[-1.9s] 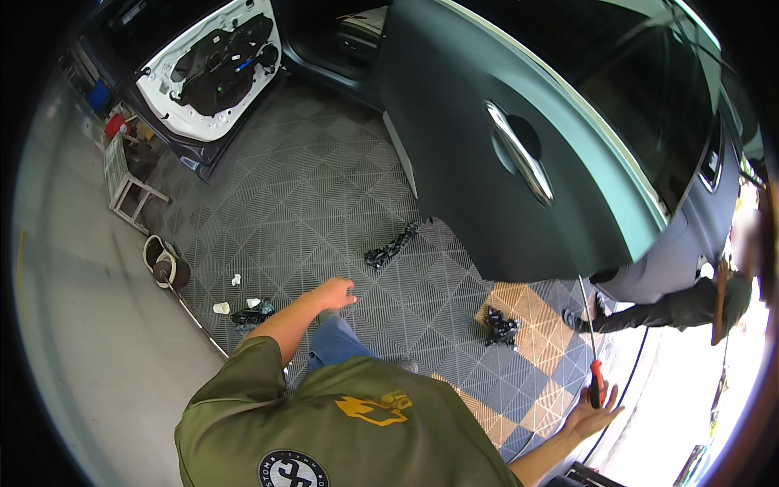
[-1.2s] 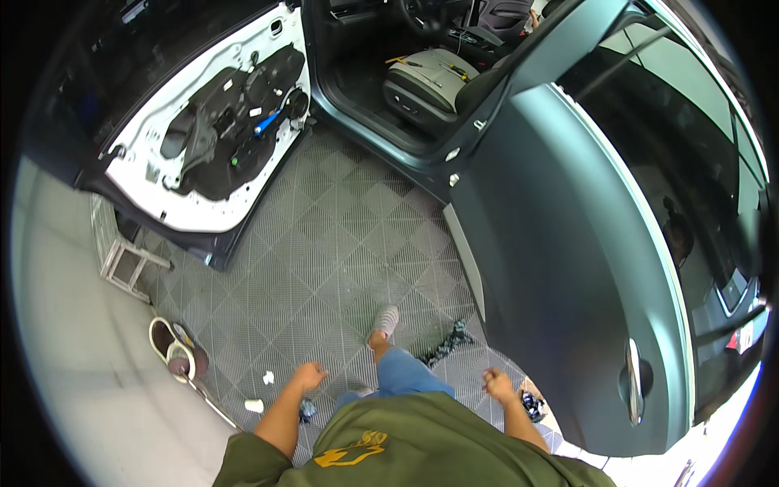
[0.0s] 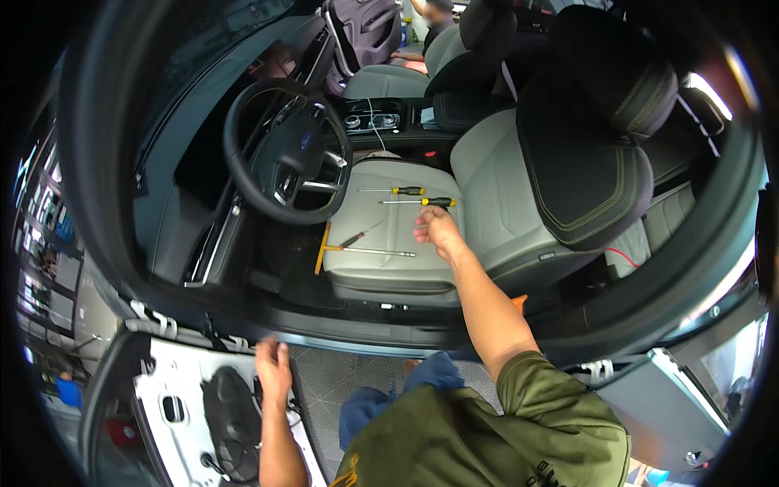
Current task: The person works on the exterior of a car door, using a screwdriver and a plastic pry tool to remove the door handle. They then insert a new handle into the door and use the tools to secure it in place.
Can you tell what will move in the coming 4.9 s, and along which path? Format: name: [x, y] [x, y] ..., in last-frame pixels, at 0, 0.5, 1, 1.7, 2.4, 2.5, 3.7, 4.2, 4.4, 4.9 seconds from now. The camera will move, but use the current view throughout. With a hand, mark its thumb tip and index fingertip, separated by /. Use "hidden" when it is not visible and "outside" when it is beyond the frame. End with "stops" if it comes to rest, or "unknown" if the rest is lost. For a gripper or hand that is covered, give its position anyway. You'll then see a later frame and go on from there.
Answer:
left hand: [279, 347]/[275, 339] [254, 127]/[236, 108] [231, 135]/[223, 118] [228, 137]/[217, 124] stops
right hand: [423, 215]/[419, 215] [440, 224]/[436, 225] [407, 176]/[403, 174] [453, 109]/[461, 106] stops

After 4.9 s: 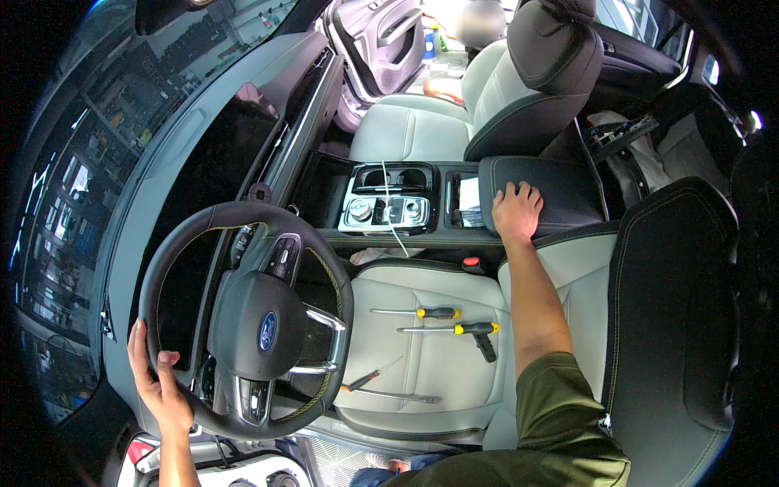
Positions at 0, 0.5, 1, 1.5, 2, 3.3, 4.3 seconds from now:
orange plastic pry tool: hidden hidden [445, 95] [445, 95] [444, 131] outside outside
left hand: [158, 354]/[140, 322] [159, 354]/[139, 322] [156, 359]/[137, 330] [167, 374]/[130, 337] [153, 368]/[126, 340] outside outside
right hand: [502, 193]/[513, 188] [503, 193]/[513, 189] [458, 154]/[478, 140] [435, 120]/[450, 100] [449, 138]/[448, 136] outside outside

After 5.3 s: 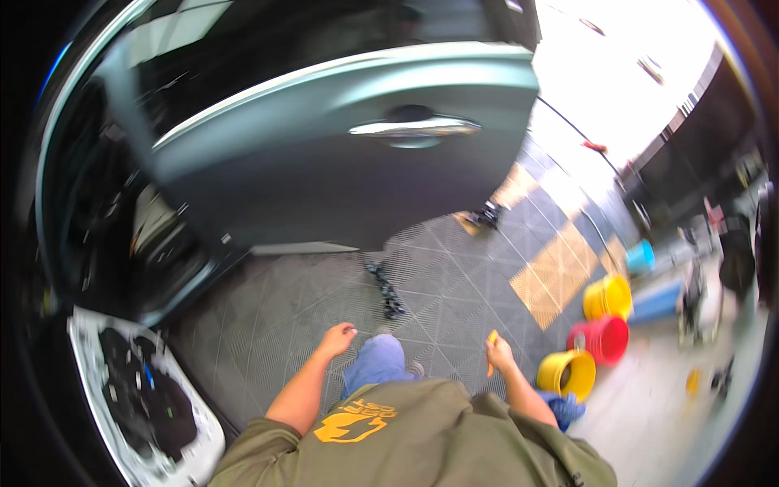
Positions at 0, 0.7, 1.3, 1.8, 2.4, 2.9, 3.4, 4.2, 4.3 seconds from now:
orange plastic pry tool: [492, 348] [566, 247] [545, 145] [539, 134] [496, 124] [483, 91] [543, 67] [520, 93] [511, 103]
left hand: [355, 333]/[351, 328] [458, 252]/[451, 250] [497, 240]/[486, 243] [537, 230]/[529, 238] [519, 207]/[512, 217] [555, 221]/[552, 231] [589, 300]/[584, 309] [481, 191]/[461, 172] [468, 173]/[449, 149]
right hand: [486, 341]/[489, 343] [561, 241]/[558, 243] [545, 150]/[541, 149] [541, 131]/[537, 137] [502, 126]/[493, 131] [487, 91]/[480, 97] [551, 70]/[542, 64] [540, 92]/[519, 85] [532, 106]/[511, 97]

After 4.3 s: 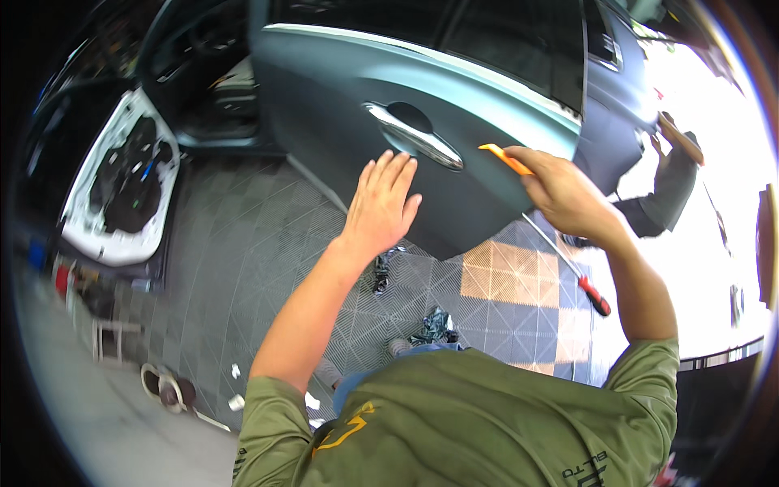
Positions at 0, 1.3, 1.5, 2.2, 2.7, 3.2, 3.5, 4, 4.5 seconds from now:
orange plastic pry tool: [508, 159] [473, 160] [460, 153] [452, 134] [446, 118] [382, 207] [323, 192] [308, 206] [295, 205]
left hand: [416, 199]/[412, 163] [448, 171]/[447, 146] [444, 169]/[441, 146] [457, 168]/[464, 160] [435, 134]/[438, 121] [378, 214]/[376, 223] [319, 199]/[324, 208] [301, 211]/[314, 212] [289, 210]/[300, 215]
right hand: [529, 178]/[515, 156] [470, 172]/[477, 176] [457, 169]/[467, 170] [463, 170]/[474, 174] [621, 230]/[621, 227] [571, 220]/[580, 204] [462, 152]/[467, 154] [412, 155]/[417, 156] [362, 159]/[370, 158]

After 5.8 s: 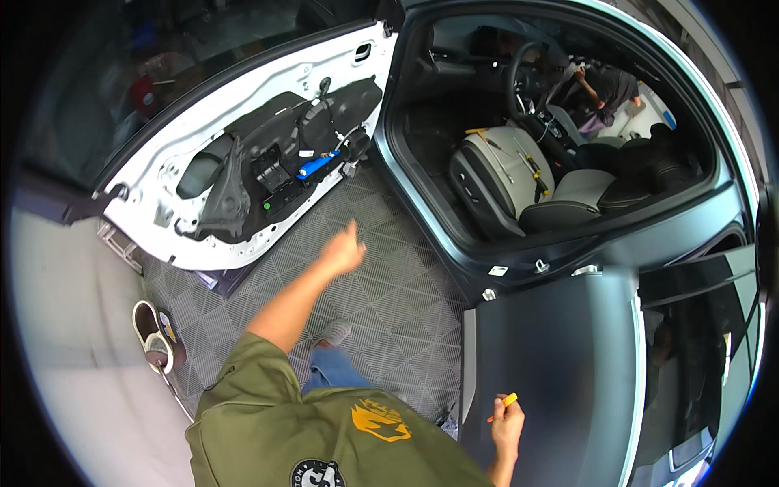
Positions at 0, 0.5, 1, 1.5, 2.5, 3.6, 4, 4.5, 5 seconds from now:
orange plastic pry tool: [505, 403] [453, 380] [435, 401] [439, 424] [400, 462] [401, 481] outside [411, 468] [386, 475]
left hand: [364, 247]/[349, 221] [295, 192]/[283, 174] [289, 196]/[279, 169] [293, 202]/[284, 171] [297, 184]/[282, 155] [297, 188]/[287, 159] [301, 195]/[290, 168] stops
right hand: [498, 401]/[497, 400] [448, 382]/[449, 384] [430, 401]/[434, 403] [431, 424]/[434, 427] [397, 462]/[396, 466] [397, 479]/[397, 481] outside [405, 464]/[404, 465] [381, 472]/[379, 476]

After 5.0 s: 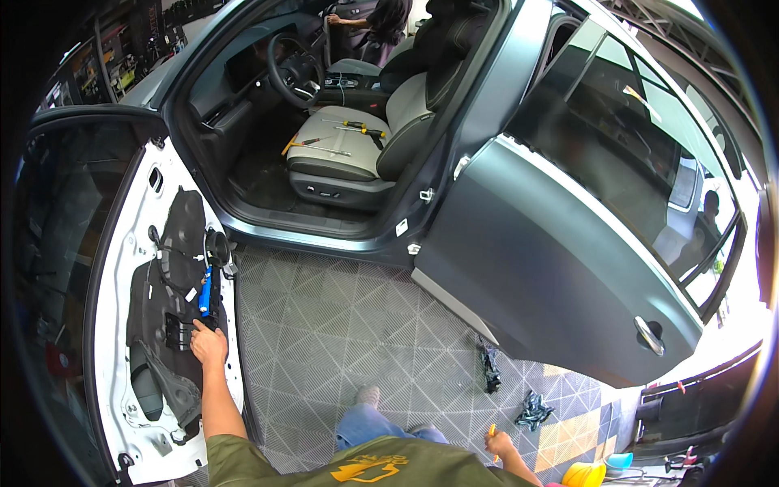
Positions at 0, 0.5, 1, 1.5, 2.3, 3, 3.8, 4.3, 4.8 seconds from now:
orange plastic pry tool: [492, 432] [509, 440] [517, 424] [509, 429] [496, 439] [495, 425] [492, 410] [496, 422] [524, 457]
left hand: [216, 331]/[191, 320] [293, 341]/[272, 324] [373, 85]/[371, 65] [356, 88]/[362, 73] [376, 230]/[372, 219] [397, 395]/[392, 392] [207, 345]/[188, 337] [230, 338]/[208, 328] [457, 419]/[448, 406]
right hand: [486, 434]/[489, 437] [503, 445]/[503, 447] [513, 432]/[511, 431] [492, 454]/[498, 445] [494, 444]/[492, 443] [505, 461]/[503, 464] [494, 419]/[491, 419] [495, 429]/[492, 427] [522, 459]/[518, 460]

